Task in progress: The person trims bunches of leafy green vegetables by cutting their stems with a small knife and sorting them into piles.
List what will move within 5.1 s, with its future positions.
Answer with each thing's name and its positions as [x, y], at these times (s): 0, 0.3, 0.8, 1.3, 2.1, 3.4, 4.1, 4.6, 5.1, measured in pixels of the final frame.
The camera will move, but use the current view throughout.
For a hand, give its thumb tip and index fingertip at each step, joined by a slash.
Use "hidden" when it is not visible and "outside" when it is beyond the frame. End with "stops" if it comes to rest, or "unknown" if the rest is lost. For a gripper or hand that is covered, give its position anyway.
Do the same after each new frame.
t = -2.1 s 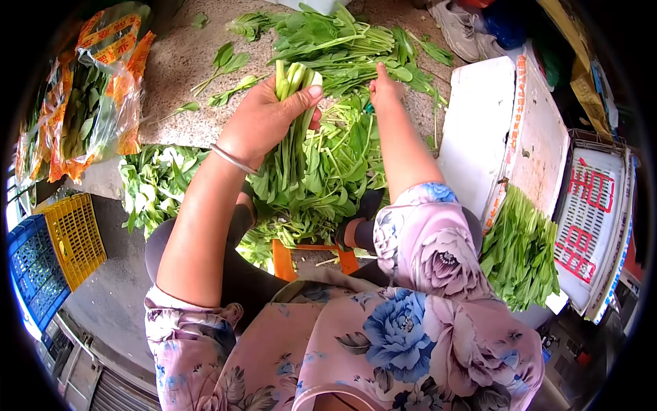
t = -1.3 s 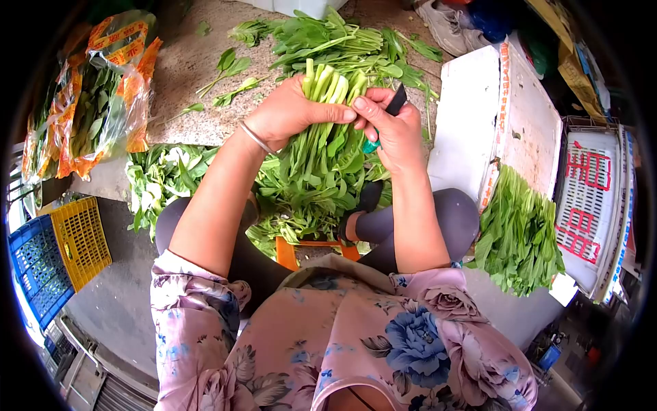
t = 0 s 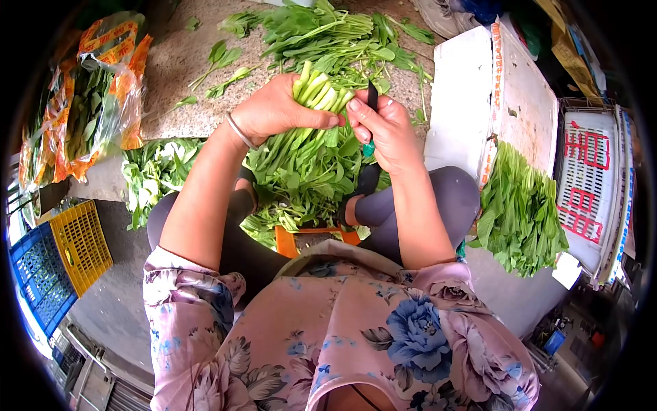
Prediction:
small knife with green handle: [371, 118] [360, 93] [352, 76] [339, 96] [306, 142] [357, 99] [352, 138] [344, 115] [378, 128]
large bunch of leafy greens: [306, 125] [269, 98] [254, 76] [289, 94] [251, 139] [290, 110] [279, 134] [279, 130] [233, 90]
left hand: [338, 124]/[340, 104] [291, 73]/[283, 67] [273, 62]/[263, 57] [312, 83]/[301, 67] [280, 124]/[271, 113] [311, 110]/[294, 80] [309, 123]/[305, 105] [308, 115]/[308, 98] [237, 50]/[233, 43]
right hand: [354, 101]/[350, 106] [356, 92]/[359, 98] [352, 49]/[352, 54] [320, 77]/[317, 78] [300, 113]/[304, 128] [327, 90]/[332, 77] [340, 97]/[332, 110] [319, 94]/[320, 94] [363, 104]/[372, 106]

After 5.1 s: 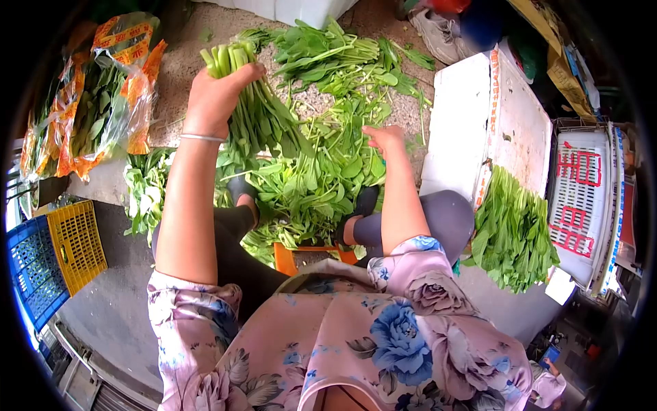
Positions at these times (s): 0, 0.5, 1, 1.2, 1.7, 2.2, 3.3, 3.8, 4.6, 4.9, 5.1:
small knife with green handle: [380, 151] [351, 75] [338, 101] [339, 114] [355, 79] [364, 61] [351, 116] [384, 118] [411, 142] [414, 145] [409, 147]
large bunch of leafy greens: [251, 108] [259, 88] [291, 122] [290, 129] [272, 120] [272, 109] [259, 107] [283, 116] [295, 133] stops
left hand: [258, 69]/[254, 62] [275, 70]/[265, 62] [307, 108]/[302, 99] [308, 105]/[306, 96] [293, 101]/[288, 91] [293, 94]/[285, 87] [281, 82]/[270, 71] [303, 111]/[289, 89] [335, 152]/[352, 131] [340, 151]/[352, 127] [339, 148]/[354, 128]
right hand: [366, 128]/[375, 130] [343, 43]/[347, 52] [321, 80]/[320, 89] [340, 79]/[318, 90] [336, 79]/[349, 79] [363, 71]/[365, 56] [350, 123]/[351, 112] [358, 110]/[360, 102] [390, 125]/[391, 114] [416, 115]/[412, 107] [399, 120]/[400, 111]

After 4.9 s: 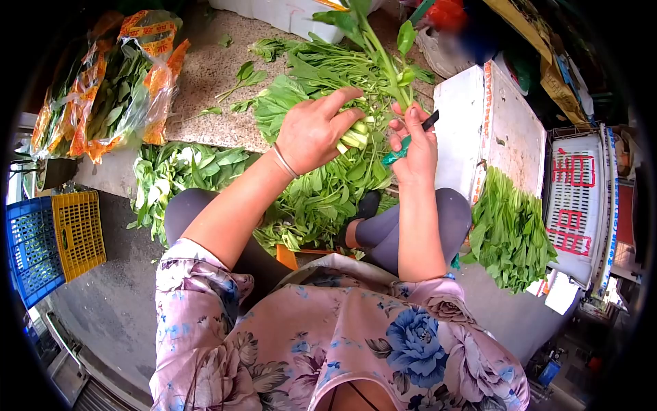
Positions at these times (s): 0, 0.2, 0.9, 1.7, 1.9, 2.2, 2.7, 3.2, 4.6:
small knife with green handle: [413, 137] [409, 138] [389, 145] [407, 144] [408, 143] [406, 140] [394, 167] [283, 119] [265, 91]
large bunch of leafy greens: [311, 118] [312, 118] [314, 123] [309, 122] [312, 125] [313, 126] [320, 163] [238, 151] [222, 144]
left hand: [349, 137]/[360, 115] [348, 134]/[362, 116] [354, 138]/[362, 115] [342, 136]/[351, 116] [345, 143]/[354, 123] [347, 140]/[351, 119] [344, 141]/[340, 126] [254, 122]/[250, 115] [232, 112]/[229, 105]
right hand: [414, 110]/[411, 104] [399, 114]/[400, 107] [403, 115]/[384, 111] [405, 115]/[401, 117] [407, 113]/[403, 114] [393, 116]/[393, 114] [407, 117]/[385, 121] [262, 86]/[259, 95] [234, 87]/[236, 89]

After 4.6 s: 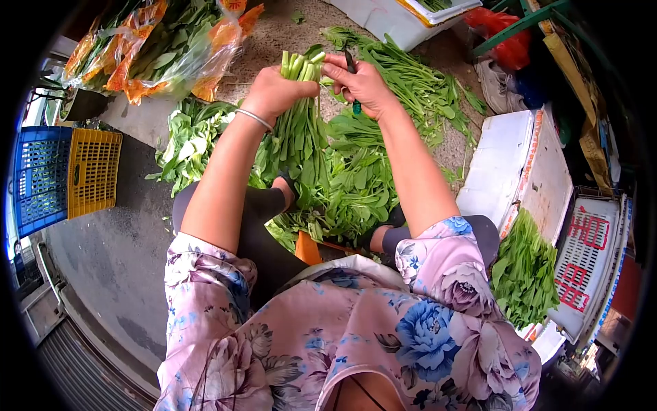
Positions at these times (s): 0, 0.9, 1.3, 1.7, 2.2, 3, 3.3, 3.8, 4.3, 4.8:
small knife with green handle: [353, 80] [412, 94] [415, 102] [414, 118] [413, 129] [433, 127] [452, 115] [483, 142] [486, 138] [491, 139]
large bunch of leafy greens: [296, 118] [324, 122] [352, 138] [341, 104] [361, 88] [372, 90] [376, 105] [415, 134] [424, 140] [426, 147]
left hand: [316, 89]/[312, 82] [345, 95]/[348, 84] [378, 106]/[381, 101] [363, 77]/[366, 67] [385, 72]/[370, 61] [400, 78]/[386, 69] [405, 104]/[390, 89] [441, 136]/[436, 121] [449, 142]/[444, 128] [447, 143]/[446, 130]
right hand: [326, 66]/[322, 68] [382, 71]/[381, 75] [389, 89]/[381, 87] [410, 133]/[410, 123] [411, 137]/[411, 130] [417, 120]/[418, 120] [434, 112]/[433, 108] [468, 123]/[466, 125] [475, 116]/[474, 121] [486, 119]/[481, 118]

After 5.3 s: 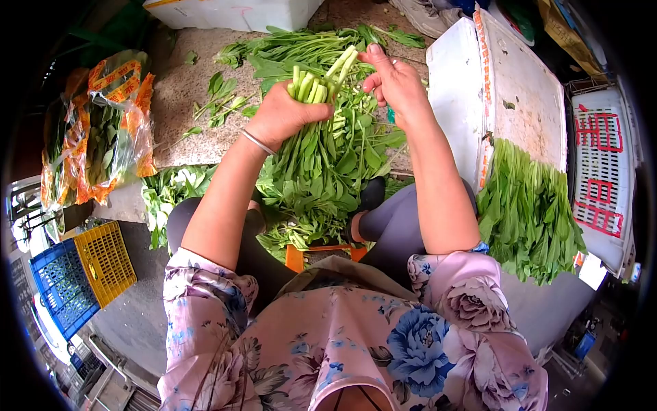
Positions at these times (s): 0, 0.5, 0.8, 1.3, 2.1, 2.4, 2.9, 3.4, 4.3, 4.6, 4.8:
small knife with green handle: [390, 109] [381, 99] hidden hidden [357, 92] hidden hidden hidden hidden [336, 125] [336, 124]
large bunch of leafy greens: [310, 132] [297, 131] [291, 127] [298, 133] [298, 142] [294, 119] [333, 115] [553, 206] [542, 201] stops
left hand: [330, 110]/[327, 95] [325, 117]/[320, 100] [318, 112]/[318, 98] [322, 115]/[329, 92] [321, 114]/[326, 101] [282, 68]/[293, 71] [266, 52]/[310, 50] [293, 68]/[305, 67] [190, 56]/[197, 61] [196, 53]/[202, 56] [196, 54]/[203, 54]
right hand: [369, 50]/[360, 66] [358, 54]/[344, 59] [370, 55]/[378, 52] [354, 67]/[356, 64] [320, 90]/[330, 84] [282, 117]/[312, 82] [310, 109]/[316, 84] [548, 189]/[565, 179] [340, 126]/[348, 117] [340, 137]/[334, 112] [342, 137]/[339, 119]

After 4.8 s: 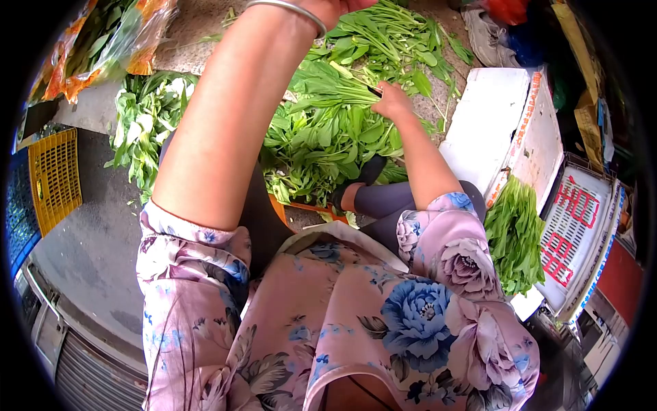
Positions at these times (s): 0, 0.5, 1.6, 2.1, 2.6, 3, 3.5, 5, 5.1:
small knife with green handle: [377, 94] [391, 104] [470, 139] [464, 142] [462, 151] [464, 149] [466, 148] [461, 132] [460, 132]
small bunch of leafy greens: [335, 87] [334, 83] [379, 97] [361, 84] [357, 86] [358, 82] [355, 86] [349, 96] [352, 97]
left hand: outside outside [435, 136]/[427, 100] [442, 97]/[428, 81] [446, 93]/[439, 86] [442, 102]/[431, 81] [441, 111]/[435, 89] [437, 107]/[429, 89] [435, 111]/[426, 93]
right hand: [378, 108]/[380, 90] [370, 97]/[372, 91] [458, 120]/[451, 106] [498, 112]/[461, 94] [477, 117]/[461, 93] [478, 116]/[460, 92] [476, 114]/[465, 92] [462, 108]/[440, 98] [457, 108]/[437, 97]

